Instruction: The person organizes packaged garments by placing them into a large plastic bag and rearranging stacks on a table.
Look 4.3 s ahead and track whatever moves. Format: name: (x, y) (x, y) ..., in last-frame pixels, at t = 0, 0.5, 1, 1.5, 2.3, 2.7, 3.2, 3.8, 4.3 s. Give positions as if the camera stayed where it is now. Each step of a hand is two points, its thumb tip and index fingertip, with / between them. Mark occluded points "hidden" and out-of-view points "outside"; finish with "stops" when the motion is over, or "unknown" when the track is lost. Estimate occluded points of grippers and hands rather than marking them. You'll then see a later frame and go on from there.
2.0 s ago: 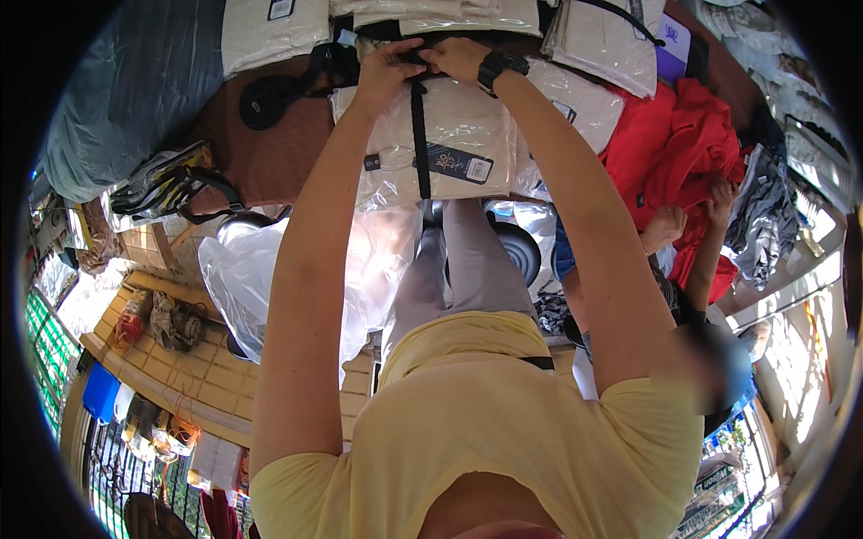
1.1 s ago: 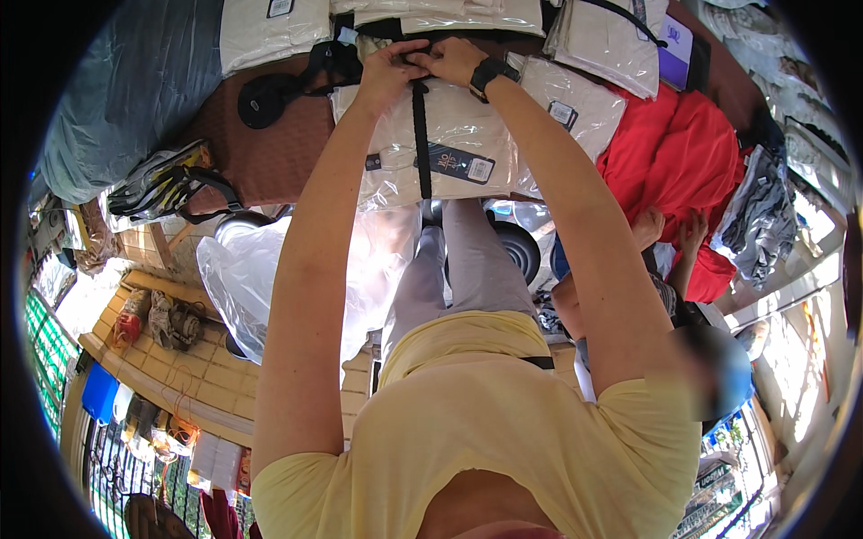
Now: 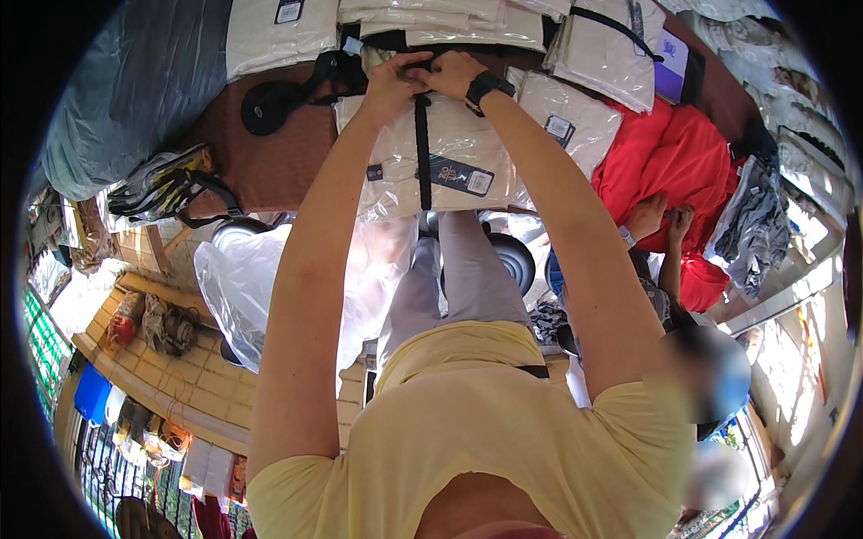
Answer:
bundle of packaged cream shirts tied with a black strap: (426, 154) (430, 155) (423, 154) (420, 150) (580, 123) (635, 73) (616, 17) (627, 29) (627, 29)
large clear plastic bag: (299, 294) (299, 294) (299, 294) (299, 294) (299, 294) (299, 294) (299, 294) (269, 333) (334, 271)
left hand: (428, 87)/(432, 56) (428, 87)/(432, 52) (407, 92)/(405, 60) (408, 198)/(415, 191) (565, 166)/(520, 87) (633, 89)/(584, 14) (585, 105)/(588, 70) (331, 348)/(299, 357) (412, 317)/(399, 296)
right hand: (411, 76)/(436, 80) (412, 78)/(436, 81) (438, 67)/(455, 72) (413, 129)/(443, 88) (625, 143)/(624, 137) (672, 105)/(677, 105) (632, 34)/(673, 37) (298, 344)/(288, 338) (336, 251)/(331, 247)

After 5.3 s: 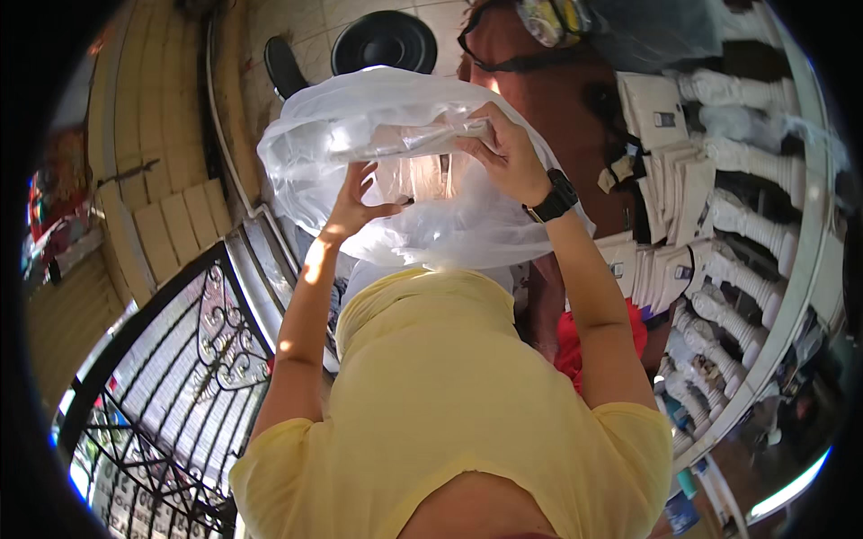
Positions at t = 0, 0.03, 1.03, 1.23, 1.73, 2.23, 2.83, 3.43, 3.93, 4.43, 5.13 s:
packaged cream shirt: (411, 137) (430, 146) (663, 269) (644, 264) (638, 240) (630, 225) (622, 212) (604, 196) (599, 200) (606, 200) (645, 231)
left hand: (398, 210)/(371, 152) (394, 206)/(370, 149) (521, 211)/(524, 196) (541, 233)/(541, 213) (536, 210)/(538, 201) (543, 189)/(541, 182) (538, 176)/(536, 169) (523, 163)/(524, 156) (520, 169)/(522, 161) (524, 169)/(527, 158) (685, 150)/(672, 131)
right hand: (459, 144)/(469, 131) (466, 142)/(477, 130) (628, 233)/(630, 202) (594, 249)/(601, 224) (601, 239)/(605, 228) (594, 220)/(599, 214) (588, 211)/(594, 209) (567, 208)/(579, 213) (564, 216)/(576, 219) (571, 219)/(584, 222) (670, 203)/(666, 200)

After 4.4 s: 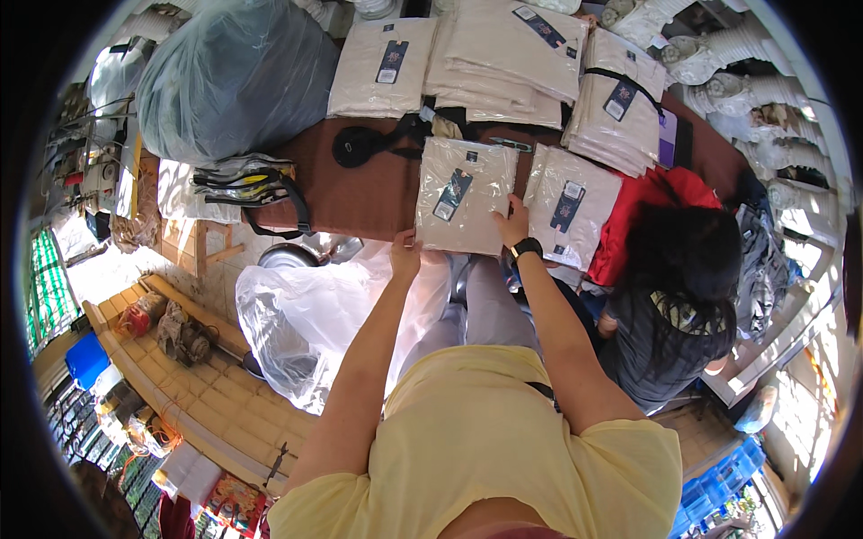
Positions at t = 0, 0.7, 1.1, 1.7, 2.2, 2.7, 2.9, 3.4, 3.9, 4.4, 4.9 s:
packaged cream shirt: (465, 195) (468, 218) stops
stack of packaged cream shirts: (515, 46) (523, 44) (521, 44) (448, 145) (371, 180) (367, 162) (366, 169) (361, 168) (365, 177) stops
left hand: (419, 240)/(412, 230) (448, 42)/(429, 46) (476, 57)/(472, 61) (431, 219)/(425, 195) (354, 217)/(363, 209) (352, 193)/(344, 205) (353, 200)/(347, 207) (366, 215)/(355, 215) (385, 256)/(367, 247) (414, 281)/(403, 269) (412, 276)/(403, 264)
right hand: (497, 211)/(512, 193) (521, 84)/(521, 84) (516, 67)/(506, 74) (477, 169)/(467, 158) (400, 193)/(413, 187) (432, 254)/(433, 249) (446, 276)/(447, 274) (449, 280)/(449, 279) (466, 280)/(465, 278) (485, 254)/(484, 252) (487, 245)/(485, 244)

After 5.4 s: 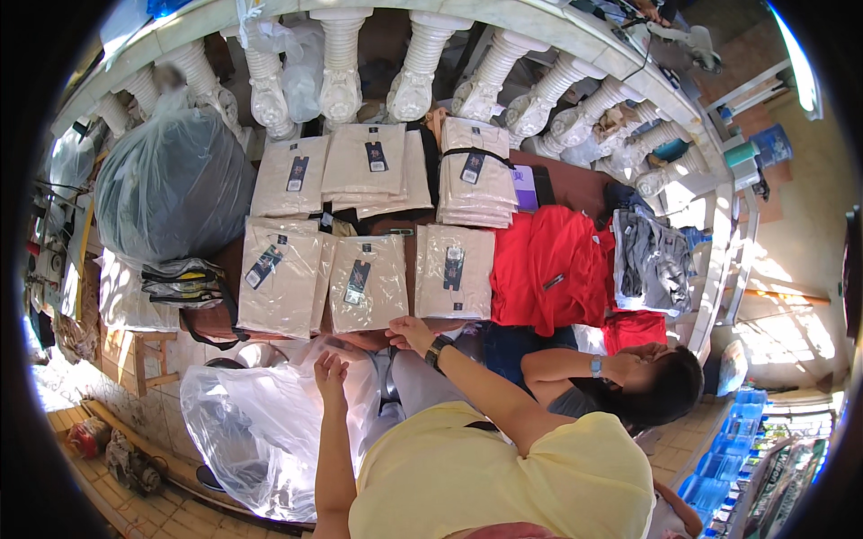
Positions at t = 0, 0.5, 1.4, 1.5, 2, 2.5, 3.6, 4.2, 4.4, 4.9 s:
stack of packaged cream shirts: (283, 276) (283, 276) (281, 282) (284, 281) (300, 246) (283, 274) (272, 277) (272, 281) (290, 287) (299, 287)
left hand: (336, 358)/(329, 352) (335, 360)/(329, 354) (296, 324)/(286, 331) (294, 321)/(294, 323) (292, 324)/(300, 321) (289, 317)/(277, 320) (267, 308)/(264, 309) (270, 314)/(268, 307) (287, 324)/(279, 317) (268, 307)/(237, 308)
right hand: (391, 325)/(389, 325) (397, 280)/(379, 255) (632, 191)/(636, 179) (650, 205)/(656, 195) (227, 272)/(216, 262) (316, 271)/(342, 258) (389, 193)/(408, 185) (304, 269)/(320, 270) (310, 277)/(319, 269) (315, 288)/(328, 273)

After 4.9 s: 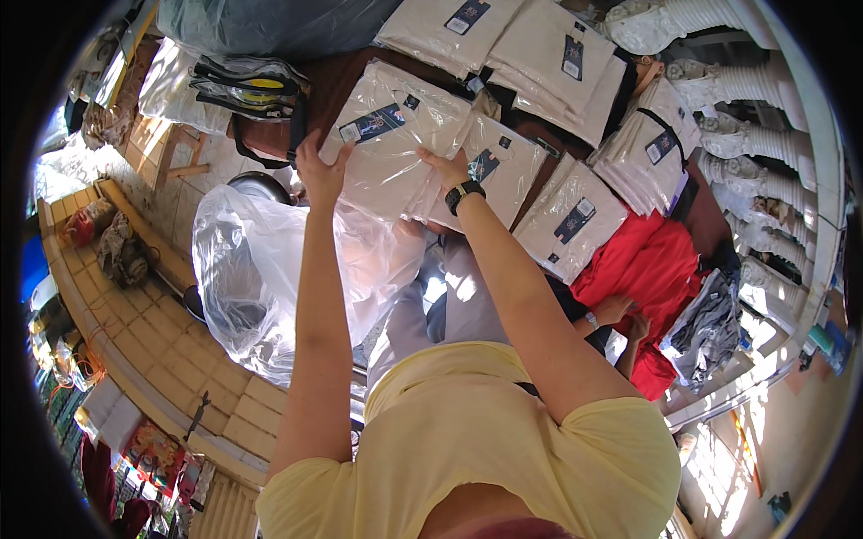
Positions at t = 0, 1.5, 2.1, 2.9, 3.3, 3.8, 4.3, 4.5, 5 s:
stack of packaged cream shirts: (395, 139) (378, 109) (367, 107) (365, 116) (355, 142) (368, 176) (384, 126) (394, 113) (364, 118)
left hand: (348, 149)/(307, 136) (349, 104)/(327, 76) (325, 149)/(311, 150) (323, 144)/(333, 141) (309, 187)/(318, 175) (321, 205)/(316, 195) (344, 93)/(326, 71) (348, 122)/(315, 110) (354, 153)/(353, 152)
right hand: (416, 151)/(437, 139) (392, 108)/(417, 109) (368, 111)/(380, 108) (380, 120)/(410, 121) (379, 144)/(393, 122) (426, 166)/(435, 166) (395, 151)/(400, 152) (397, 142)/(418, 150) (397, 107)/(425, 81)

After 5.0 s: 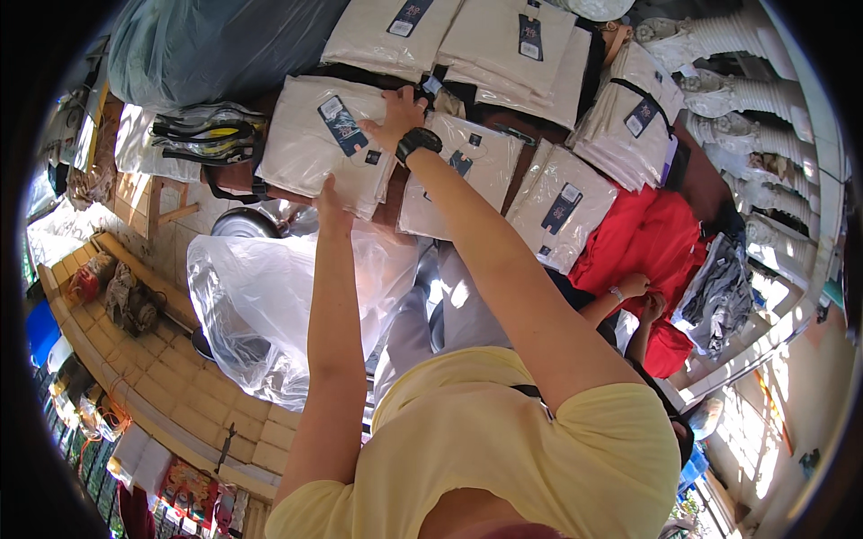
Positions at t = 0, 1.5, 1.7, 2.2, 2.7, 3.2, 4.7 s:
large clear plastic bag: (291, 310) (280, 335) (295, 331) (295, 335) (296, 332) (295, 342) (291, 329)
left hand: (330, 176)/(331, 174) (357, 357)/(313, 340) (350, 348)/(310, 327) (336, 341)/(301, 319) (342, 338)/(307, 317) unknown
right hand: (361, 125)/(386, 93) (359, 328)/(359, 299) (389, 331)/(392, 301) (414, 322)/(423, 297) (417, 314)/(426, 287) (425, 305)/(436, 280) (418, 303)/(429, 276)

